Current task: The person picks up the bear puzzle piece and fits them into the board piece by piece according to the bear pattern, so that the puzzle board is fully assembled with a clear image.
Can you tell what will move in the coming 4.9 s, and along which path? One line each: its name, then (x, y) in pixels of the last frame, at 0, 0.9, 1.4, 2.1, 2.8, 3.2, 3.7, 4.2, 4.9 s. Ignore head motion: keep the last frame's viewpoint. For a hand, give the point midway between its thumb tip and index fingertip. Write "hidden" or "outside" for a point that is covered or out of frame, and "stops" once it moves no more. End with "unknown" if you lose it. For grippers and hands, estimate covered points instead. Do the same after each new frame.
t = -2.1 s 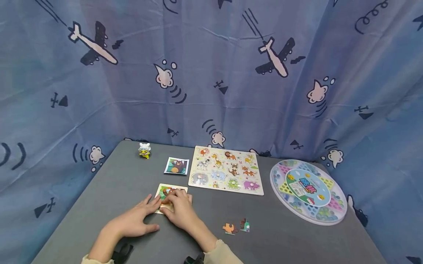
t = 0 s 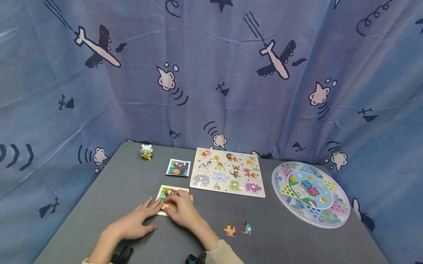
orange and brown bear puzzle piece: (231, 231) (231, 231) (231, 231) (231, 231) (231, 230) (231, 230) (233, 227) (231, 216) (200, 196)
right hand: (171, 205) (176, 202) (215, 194) (237, 226) (239, 231) (241, 231) (244, 228) (242, 218) (210, 199)

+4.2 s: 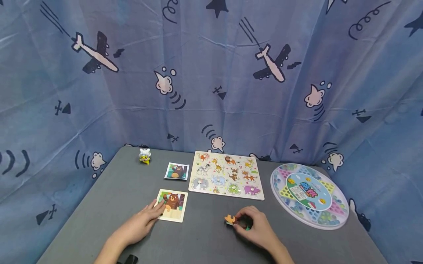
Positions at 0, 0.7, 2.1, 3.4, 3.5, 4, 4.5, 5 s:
orange and brown bear puzzle piece: (230, 219) (198, 200) (172, 212) stops
right hand: (242, 221) (209, 203) (180, 212) (180, 211) (182, 209) (201, 200) (250, 202) (254, 224)

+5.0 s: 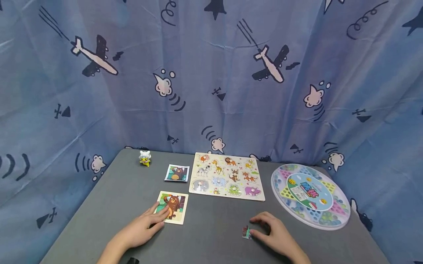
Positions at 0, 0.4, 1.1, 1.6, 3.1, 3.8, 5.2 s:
teal and brown puzzle piece: (247, 232) (247, 232) (248, 231) (247, 229) (179, 215) stops
right hand: (255, 225) (255, 234) (257, 233) (257, 231) (190, 216) (188, 215) (188, 212)

